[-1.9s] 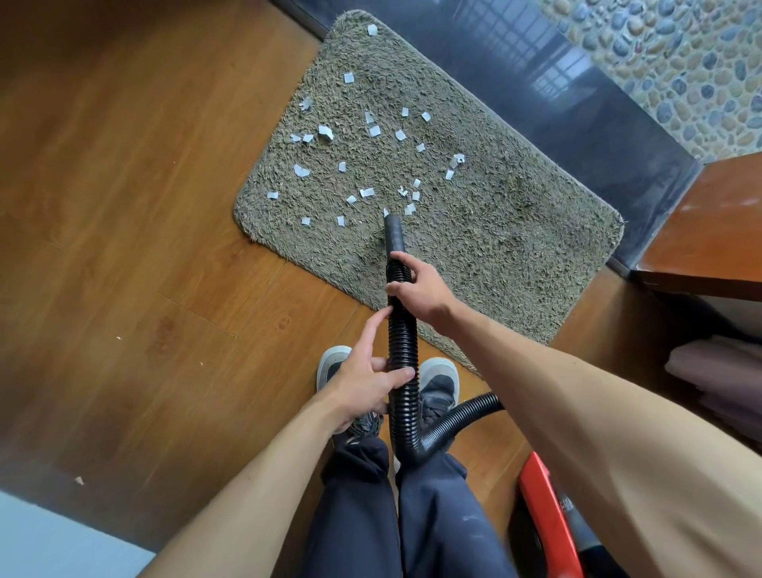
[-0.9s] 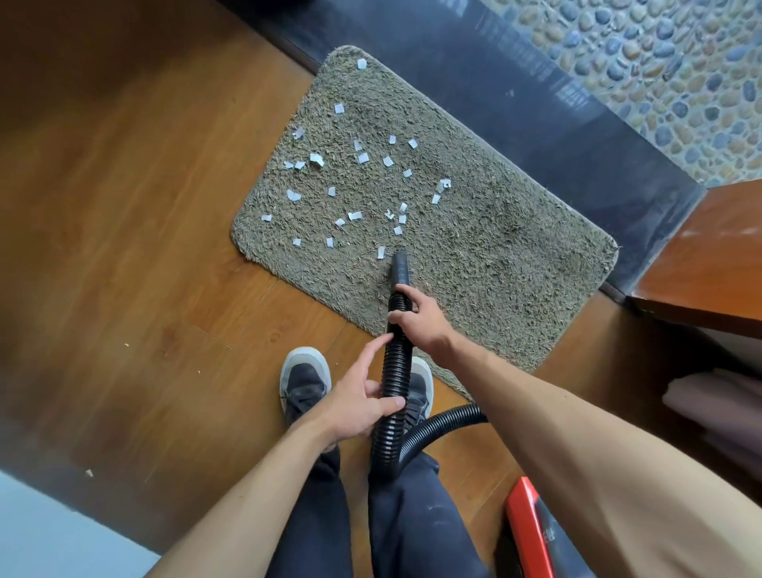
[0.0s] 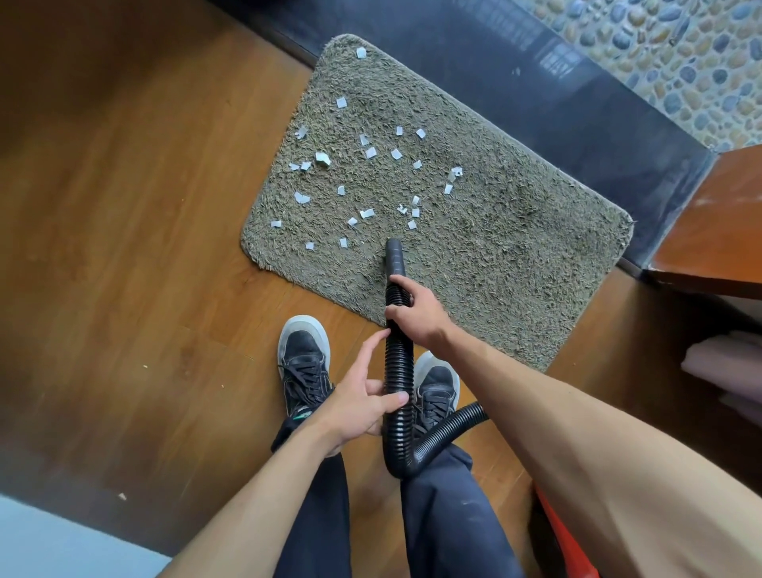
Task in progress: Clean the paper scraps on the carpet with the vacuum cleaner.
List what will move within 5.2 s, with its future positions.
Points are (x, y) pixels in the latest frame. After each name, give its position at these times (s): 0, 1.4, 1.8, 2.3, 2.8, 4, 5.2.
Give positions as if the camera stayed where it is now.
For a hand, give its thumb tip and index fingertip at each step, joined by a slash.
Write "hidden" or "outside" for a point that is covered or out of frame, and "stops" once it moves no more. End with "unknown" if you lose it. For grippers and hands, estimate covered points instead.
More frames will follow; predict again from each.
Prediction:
black ribbed vacuum hose with nozzle: (399, 367) (414, 318) (433, 312) (448, 295) (458, 292) (423, 305) (375, 279)
left hand: (409, 393)/(393, 327) (421, 337)/(415, 275) (439, 331)/(434, 271) (454, 313)/(451, 253) (464, 310)/(463, 250) (430, 323)/(424, 261) (378, 297)/(369, 237)
right hand: (386, 312)/(387, 277) (407, 261)/(412, 228) (426, 256)/(431, 226) (444, 238)/(449, 209) (455, 236)/(460, 207) (416, 247)/(420, 214) (365, 220)/(365, 188)

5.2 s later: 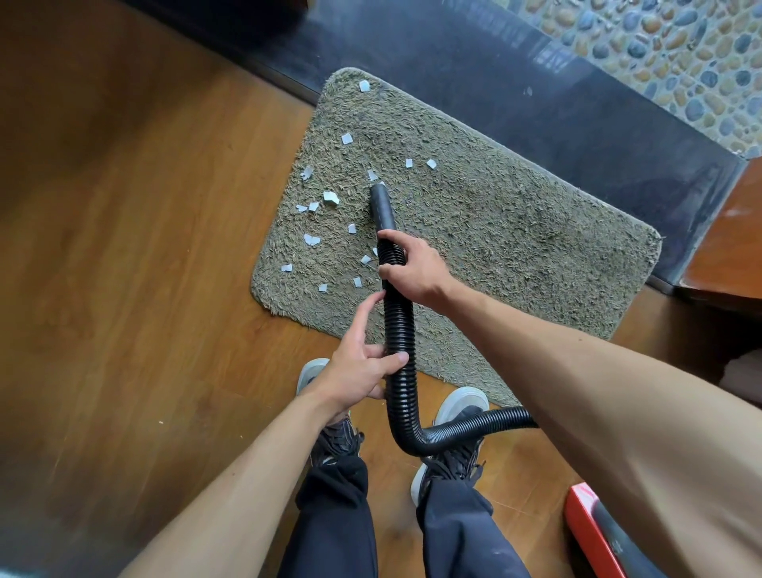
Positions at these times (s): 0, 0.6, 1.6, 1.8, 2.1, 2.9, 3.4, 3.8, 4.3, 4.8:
black ribbed vacuum hose with nozzle: (399, 334) (405, 328) (404, 339) (395, 344) (397, 329) (438, 310) (420, 302) (408, 304) (423, 291) (378, 289)
left hand: (405, 357)/(391, 292) (409, 353)/(397, 285) (407, 363)/(398, 294) (398, 371)/(386, 303) (399, 352)/(386, 285) (442, 331)/(436, 265) (424, 323)/(413, 256) (412, 326)/(400, 260) (424, 313)/(416, 247) (374, 309)/(364, 244)
right hand: (383, 269)/(379, 233) (387, 263)/(386, 228) (392, 272)/(393, 237) (379, 279)/(381, 244) (380, 262)/(382, 227) (428, 244)/(430, 208) (409, 233)/(409, 198) (394, 239)/(392, 205) (412, 226)/(414, 191) (365, 221)/(363, 185)

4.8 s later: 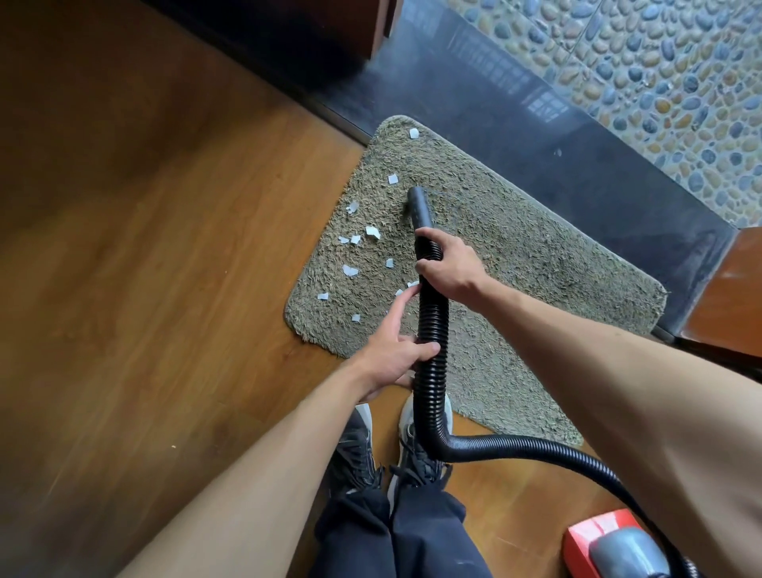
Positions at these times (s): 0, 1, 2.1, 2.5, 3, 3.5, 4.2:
black ribbed vacuum hose with nozzle: (432, 329) (405, 320) (428, 318) (421, 310) (431, 347) (399, 375) (385, 367)
left hand: (435, 351)/(424, 286) (412, 344)/(400, 280) (436, 295)/(416, 238) (428, 289)/(409, 235) (440, 327)/(420, 268) (409, 398)/(388, 335) (392, 388)/(368, 326)
right hand: (420, 263)/(417, 228) (400, 257)/(398, 225) (417, 214)/(416, 181) (406, 207)/(408, 171) (422, 244)/(421, 210) (389, 308)/(387, 274) (368, 299)/(366, 263)

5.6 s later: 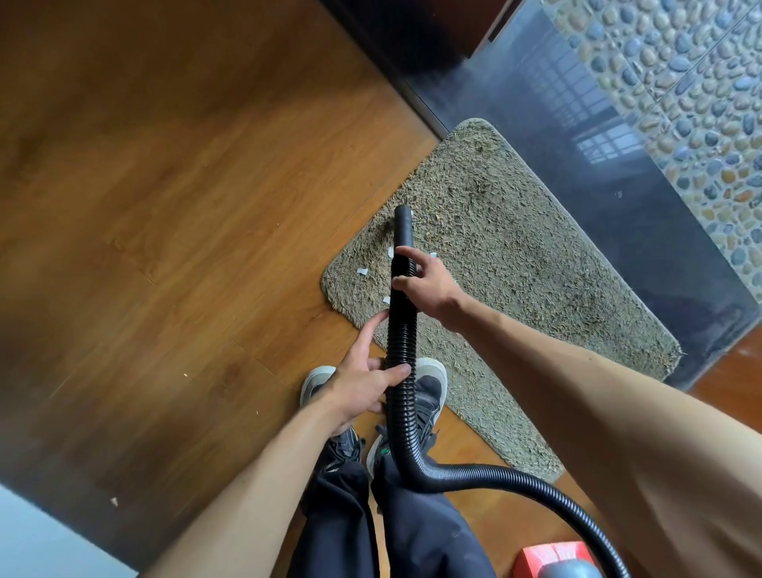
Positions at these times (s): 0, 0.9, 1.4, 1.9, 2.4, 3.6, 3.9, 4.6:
black ribbed vacuum hose with nozzle: (401, 349) (395, 365) (402, 389) (394, 390) (367, 398) (386, 400) (378, 398) (347, 421)
left hand: (408, 370)/(394, 310) (403, 389)/(389, 327) (408, 414)/(395, 350) (400, 417)/(388, 352) (374, 427)/(361, 361) (391, 428)/(381, 364) (384, 424)/(377, 361) (353, 455)/(340, 390)
right hand: (397, 283)/(399, 248) (390, 299)/(389, 264) (401, 324)/(402, 292) (397, 324)/(398, 291) (364, 332)/(370, 295) (383, 336)/(388, 301) (376, 332)/(381, 297) (341, 355)/(344, 318)

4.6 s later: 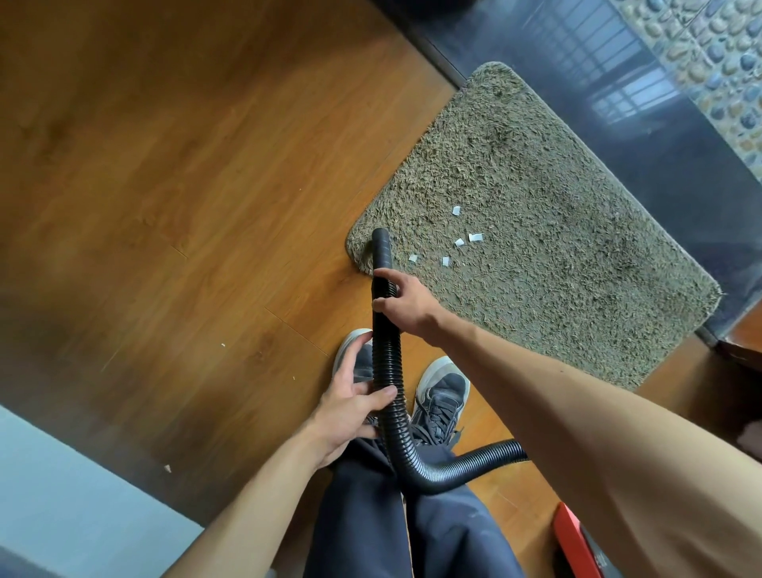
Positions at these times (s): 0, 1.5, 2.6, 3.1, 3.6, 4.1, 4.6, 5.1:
black ribbed vacuum hose with nozzle: (387, 366) (453, 383) (451, 375) (467, 364) (458, 349) (455, 336) (480, 345) (511, 354)
left hand: (396, 395)/(378, 334) (467, 410)/(459, 346) (467, 402)/(455, 339) (481, 385)/(477, 323) (469, 372)/(461, 311) (465, 357)/(456, 297) (493, 365)/(485, 305) (528, 381)/(526, 318)
right hand: (376, 304)/(374, 271) (454, 322)/(456, 292) (451, 315)/(451, 283) (472, 304)/(473, 274) (458, 288)/(456, 258) (455, 273)/(453, 243) (487, 285)/(492, 257) (526, 299)/(534, 271)

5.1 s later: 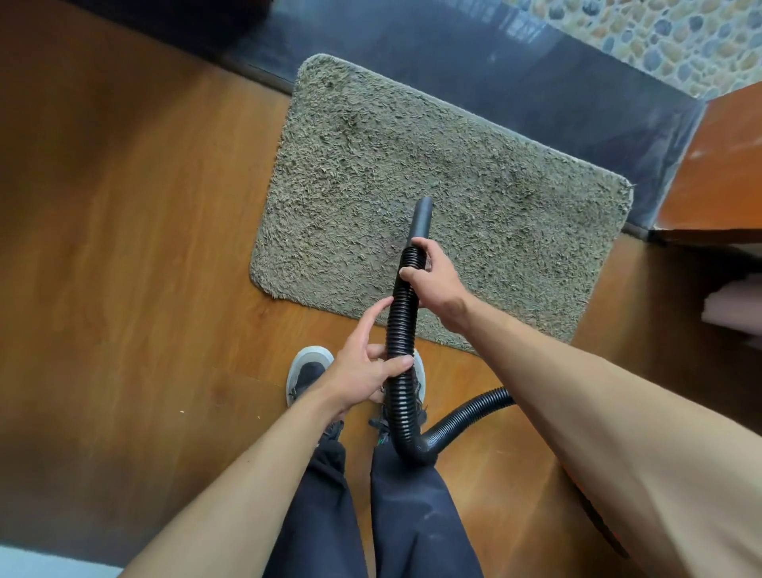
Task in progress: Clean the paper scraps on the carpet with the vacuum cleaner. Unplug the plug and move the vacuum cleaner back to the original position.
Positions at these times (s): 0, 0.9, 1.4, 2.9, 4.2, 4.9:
black ribbed vacuum hose with nozzle: (401, 335) (492, 369) (591, 435) outside outside (576, 574)
left hand: (412, 358)/(397, 297) (501, 415)/(536, 328) (592, 488)/(676, 405) outside outside outside
right hand: (404, 275)/(407, 244) (538, 292)/(575, 253) (667, 359)/(726, 326) outside outside (594, 577)/(594, 568)

